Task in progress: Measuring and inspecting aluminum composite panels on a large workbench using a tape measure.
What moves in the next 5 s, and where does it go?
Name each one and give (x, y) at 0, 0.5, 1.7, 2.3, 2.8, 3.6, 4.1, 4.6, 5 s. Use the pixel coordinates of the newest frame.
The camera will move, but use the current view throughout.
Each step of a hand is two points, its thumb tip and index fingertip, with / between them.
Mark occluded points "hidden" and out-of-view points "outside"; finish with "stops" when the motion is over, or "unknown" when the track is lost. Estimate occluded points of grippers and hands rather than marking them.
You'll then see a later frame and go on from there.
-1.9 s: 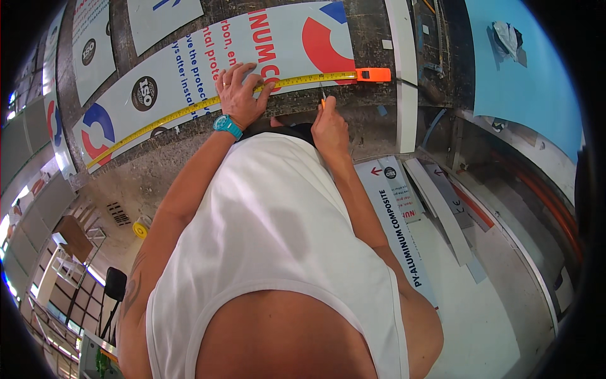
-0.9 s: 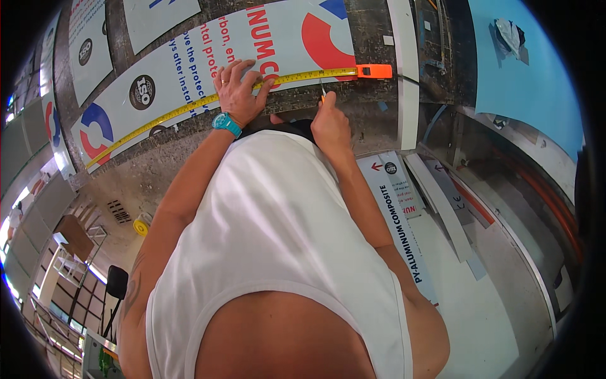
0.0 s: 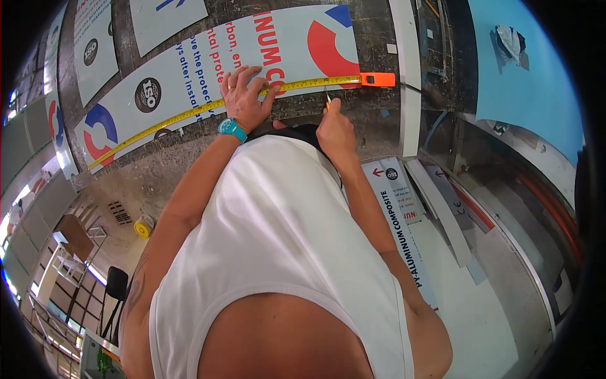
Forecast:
orange tape measure with yellow blade: (378, 80) (379, 83) (367, 36) (367, 16) (363, 7) stops
orange utility knife: (329, 104) (331, 106) (384, 31) (383, 12) (376, 2) (317, 34) stops
left hand: (279, 87)/(266, 87) (280, 86)/(269, 86) (266, 43)/(258, 45) (263, 23)/(254, 25) (261, 18)/(254, 20) stops
right hand: (325, 114)/(332, 114) (330, 113)/(336, 114) (362, 37)/(381, 31) (364, 17)/(382, 10) (359, 9)/(380, 5) (314, 38)/(324, 45) stops

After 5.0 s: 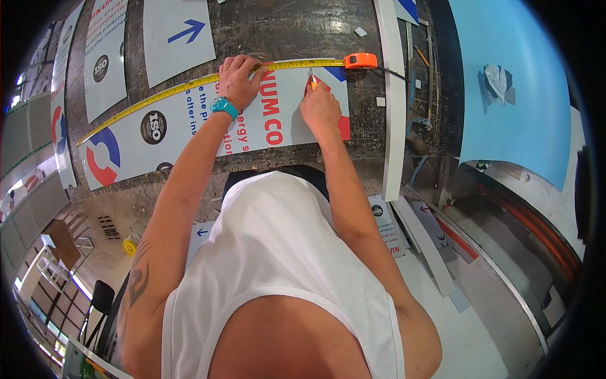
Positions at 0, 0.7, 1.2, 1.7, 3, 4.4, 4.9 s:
orange tape measure with yellow blade: (360, 61) (360, 61) (361, 60) (356, 62) (205, 140) (146, 166) (123, 126)
orange utility knife: (313, 83) (313, 83) (315, 81) (367, 58) (228, 125) (166, 149) (191, 134)
left hand: (264, 68)/(259, 64) (265, 68)/(259, 65) (264, 67)/(260, 65) (266, 66)/(260, 64) (178, 157)/(177, 158) (154, 149)/(165, 154) (133, 119)/(136, 117)
right hand: (309, 90)/(316, 97) (310, 90)/(317, 95) (312, 90)/(317, 97) (350, 61)/(372, 57) (209, 138)/(224, 117) (157, 164)/(159, 145) (178, 149)/(186, 133)

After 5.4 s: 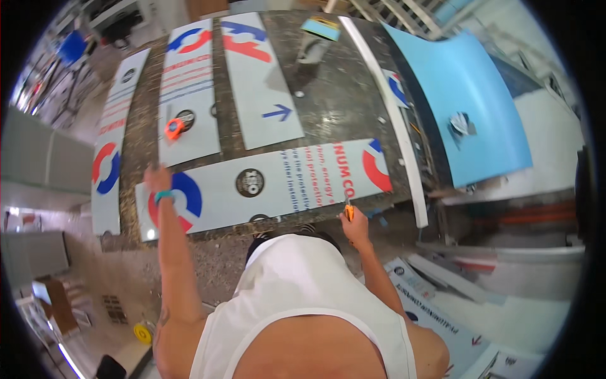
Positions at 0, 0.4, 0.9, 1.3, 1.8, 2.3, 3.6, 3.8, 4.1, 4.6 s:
orange utility knife: (349, 211) (420, 216) (424, 213) (414, 215) (383, 254) (384, 265) (380, 222) stops
long white straightedge bar: (393, 106) (403, 119) (399, 108) (393, 122) (366, 148) (361, 161) (350, 171) (358, 171) (359, 171) (349, 171)
left hand: (174, 154)/(163, 156) (156, 193)/(137, 204) (162, 191)/(143, 197) (162, 191)/(142, 197) (329, 176)/(318, 156) (367, 187)/(363, 152) (367, 190)/(362, 152) unknown
right hand: (346, 218)/(352, 216) (412, 218)/(422, 215) (416, 221)/(426, 217) (406, 224)/(415, 220) (377, 259)/(387, 253) (377, 272)/(387, 264) (373, 229)/(381, 206) stops

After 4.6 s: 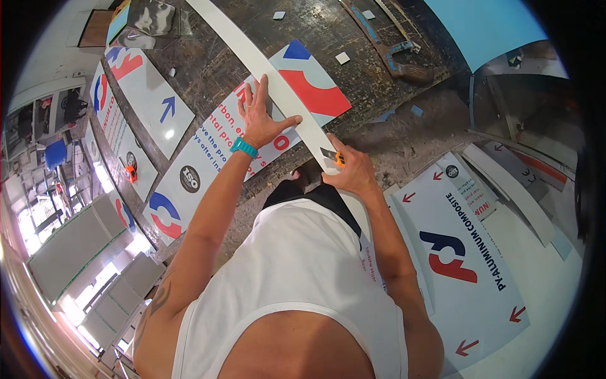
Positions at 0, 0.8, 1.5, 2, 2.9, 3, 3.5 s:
orange utility knife: (338, 158) (342, 99) (286, 71) (290, 81) (283, 71) (283, 70) (319, 120)
long white straightedge bar: (286, 97) (267, 75) (264, 67) stops
right hand: (328, 173)/(330, 135) (346, 118)/(345, 97) (298, 92)/(292, 69) (304, 104)/(297, 77) (295, 94)/(288, 65) (294, 94)/(287, 65) (334, 144)/(326, 117)

